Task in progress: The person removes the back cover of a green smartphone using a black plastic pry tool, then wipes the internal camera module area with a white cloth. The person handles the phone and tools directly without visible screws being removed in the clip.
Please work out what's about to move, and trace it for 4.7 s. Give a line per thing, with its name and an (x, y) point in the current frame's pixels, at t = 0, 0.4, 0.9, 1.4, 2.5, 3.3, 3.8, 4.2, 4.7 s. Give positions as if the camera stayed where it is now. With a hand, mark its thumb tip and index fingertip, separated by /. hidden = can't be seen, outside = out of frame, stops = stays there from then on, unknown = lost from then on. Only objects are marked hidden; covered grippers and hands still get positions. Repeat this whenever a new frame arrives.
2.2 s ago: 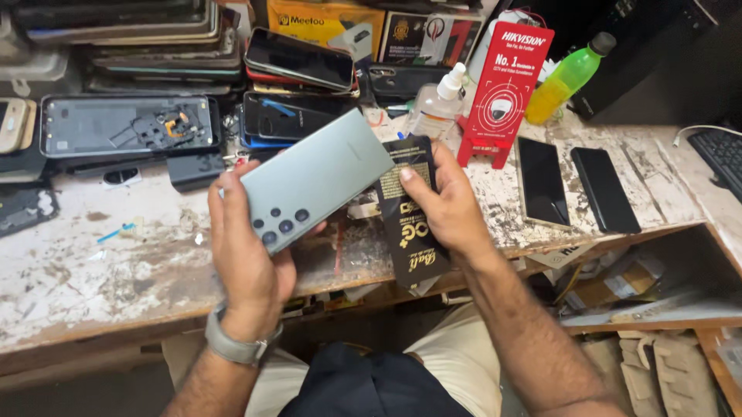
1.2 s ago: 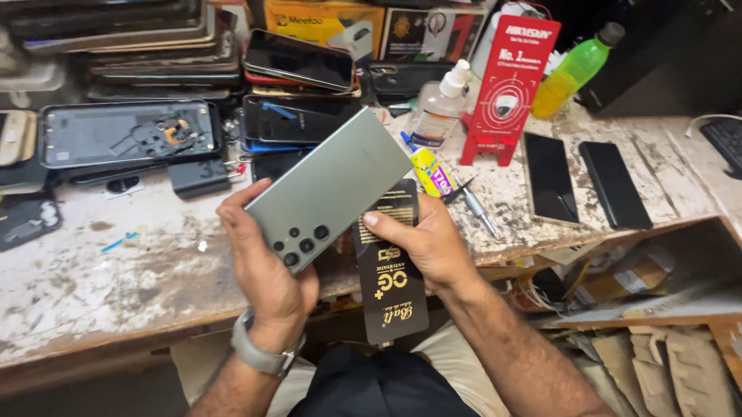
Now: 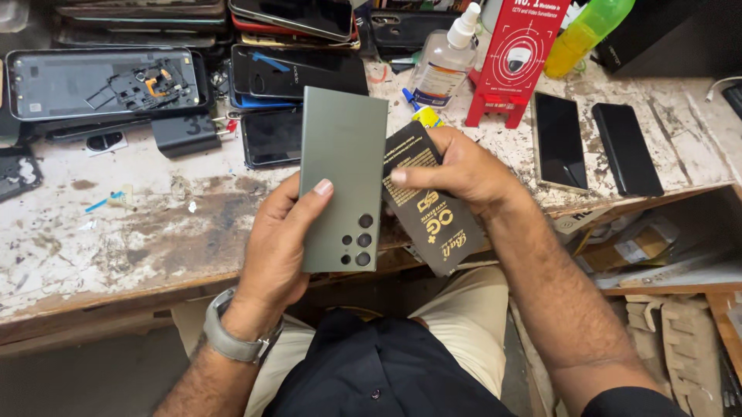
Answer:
green smartphone with back cover: (343, 180) (309, 175) (311, 178) (308, 178) (298, 173) (294, 172) (269, 164) (268, 168) (256, 159)
black plastic card with gold print: (429, 199) (418, 206) (406, 190) (403, 184) (401, 224) (407, 263) (414, 228) (379, 175) (369, 163)
left hand: (324, 184)/(346, 174) (296, 185)/(313, 175) (296, 192)/(313, 182) (300, 194)/(313, 178) (284, 186)/(300, 182) (281, 182)/(295, 179) (254, 175)/(272, 162) (220, 177)/(266, 166) (203, 184)/(280, 157)
right hand: (399, 177)/(386, 162) (383, 170)/(384, 163) (365, 158)/(367, 156) (358, 151)/(362, 146) (353, 225)/(356, 218) (351, 248)/(363, 248) (397, 164)/(412, 147) (350, 133)/(369, 81) (306, 225)/(319, 158)

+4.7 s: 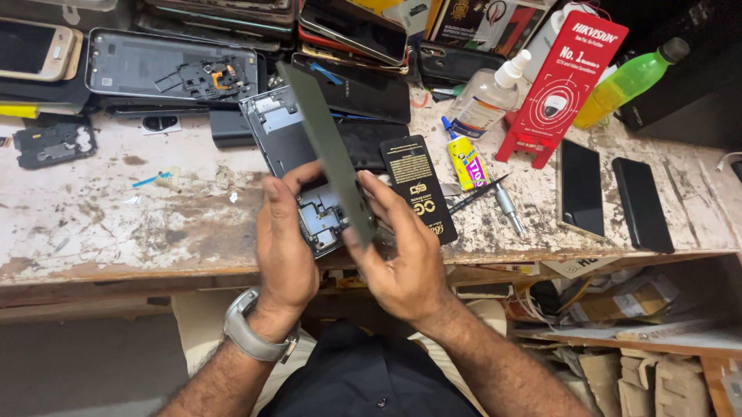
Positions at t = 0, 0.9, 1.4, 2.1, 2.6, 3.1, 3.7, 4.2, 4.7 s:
green smartphone with back cover: (311, 164) (330, 152) (328, 158) (326, 179) (304, 192) (313, 200) (315, 212) (310, 254) (312, 248)
left hand: (264, 181)/(329, 166) (269, 183)/(319, 152) (274, 188)/(311, 155) (307, 212)/(303, 171) (302, 253)/(287, 193) (300, 250)/(296, 188) (271, 175)/(280, 132) (320, 187)/(353, 178) (339, 161)/(326, 165)
right hand: (346, 234)/(367, 173) (410, 194)/(384, 191) (407, 199)/(395, 183) (412, 214)/(395, 203) (400, 236)/(385, 231) (401, 254)/(385, 238) (466, 203)/(472, 181) (379, 173)/(363, 162) (413, 241)/(400, 225)

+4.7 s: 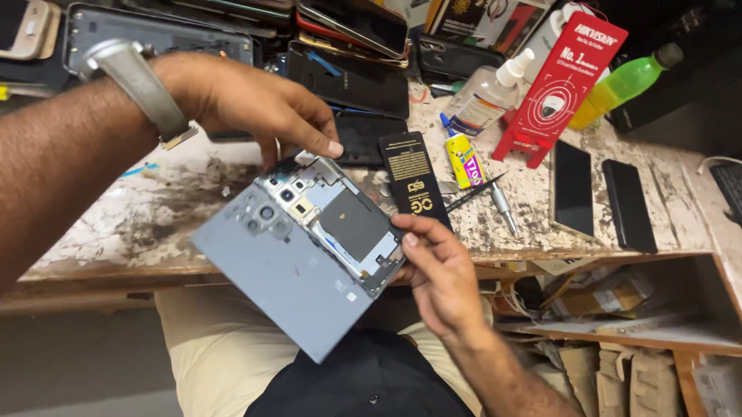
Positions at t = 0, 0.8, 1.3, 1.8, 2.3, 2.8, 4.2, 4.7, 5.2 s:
green smartphone with back cover: (311, 246) (359, 193) (361, 186) (359, 185) (369, 185) (365, 174) stops
left hand: (338, 155)/(322, 159) (397, 139)/(420, 131) (395, 132)/(418, 126) (392, 118)/(412, 119) (367, 155)/(372, 130) (230, 195)/(232, 180) outside outside outside
right hand: (410, 238)/(397, 222) (415, 263)/(419, 226) (411, 254)/(419, 218) (409, 247)/(417, 215) (425, 242)/(434, 216) (442, 212)/(446, 197) (426, 189)/(429, 176) (434, 193)/(436, 180) (438, 200)/(442, 188)

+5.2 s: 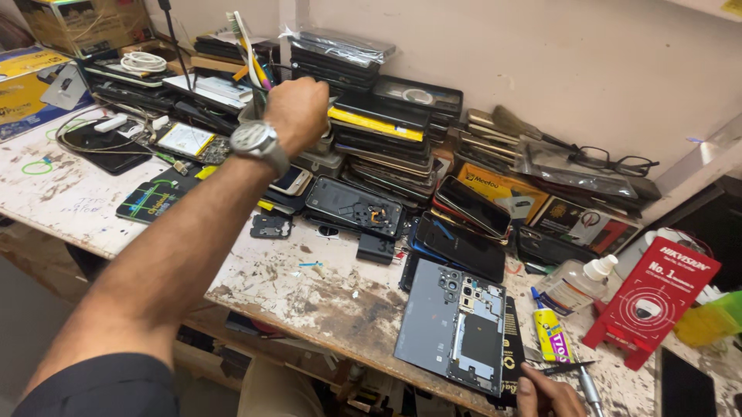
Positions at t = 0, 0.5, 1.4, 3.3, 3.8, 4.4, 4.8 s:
metal tweezers: hidden hidden hidden hidden (244, 40) (346, 218) (433, 369)
left hand: (318, 106)/(317, 105) (312, 45)/(313, 25) (327, 66)/(324, 65) (245, 37)/(231, 26) (243, 12)/(243, 6) unknown
right hand: (523, 379)/(529, 369) (521, 381)/(526, 369) (523, 384)/(527, 372) (521, 369)/(524, 358) (521, 374)/(525, 365) (532, 387)/(534, 375) (426, 393)/(431, 355)

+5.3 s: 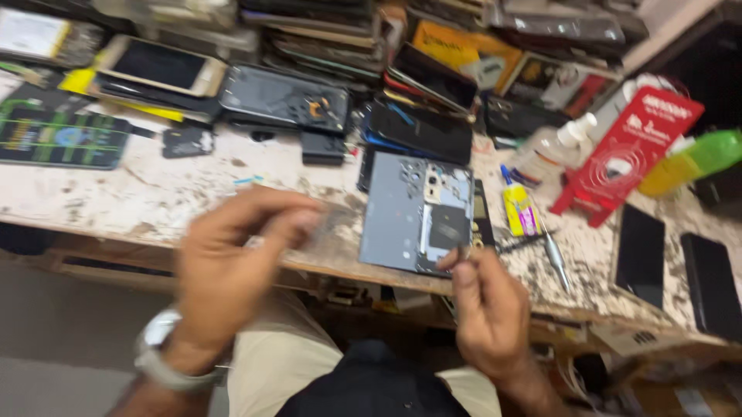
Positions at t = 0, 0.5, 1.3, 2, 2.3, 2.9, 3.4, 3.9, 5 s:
metal tweezers: (468, 253) (521, 242) (538, 236) (534, 236) (532, 233) (527, 235) (526, 236) (524, 238) (490, 267)
white cloth: outside outside hidden hidden hidden hidden hidden outside (445, 259)
left hand: (319, 225)/(323, 213) (282, 184)/(277, 167) outside outside outside outside outside outside (416, 235)/(440, 218)
right hand: (454, 263)/(440, 259) (513, 255)/(517, 234) (529, 249)/(533, 230) (528, 246)/(534, 229) (525, 247)/(531, 230) (521, 247)/(526, 230) (520, 247)/(525, 230) (517, 247)/(522, 230) (486, 280)/(499, 247)

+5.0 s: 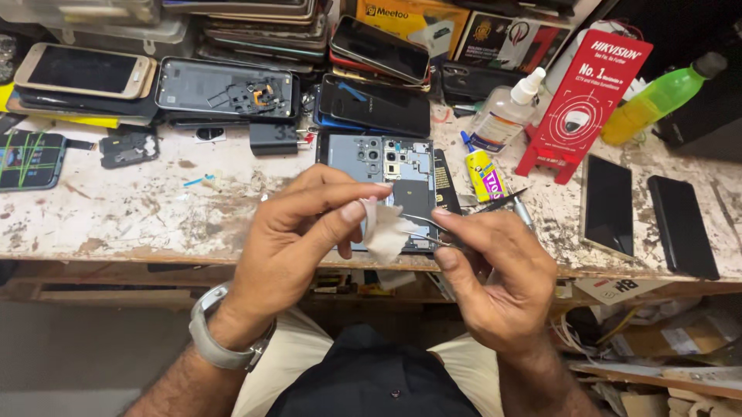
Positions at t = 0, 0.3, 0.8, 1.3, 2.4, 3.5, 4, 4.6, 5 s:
metal tweezers: (441, 233) (439, 235) (440, 239) (432, 245) (436, 256) (434, 265) (432, 262) (441, 264) (435, 257)
white cloth: (384, 229) (385, 231) (383, 230) (403, 275) (385, 254) (385, 259) (394, 254) (402, 251) (403, 246)
left hand: (357, 210)/(381, 189) (364, 216)/(385, 194) (359, 212)/(381, 193) (373, 245)/(392, 199) (394, 252)/(407, 240) (391, 253)/(410, 244) (398, 244)/(412, 239) (405, 248)/(417, 231) (396, 239)/(410, 227)
right hand: (439, 247)/(446, 211) (440, 247)/(446, 215) (437, 248)/(437, 225) (438, 256)/(429, 246) (452, 266)/(446, 249) (433, 277)/(432, 261) (442, 268)/(437, 251) (439, 274)/(447, 253) (440, 268)/(432, 255)

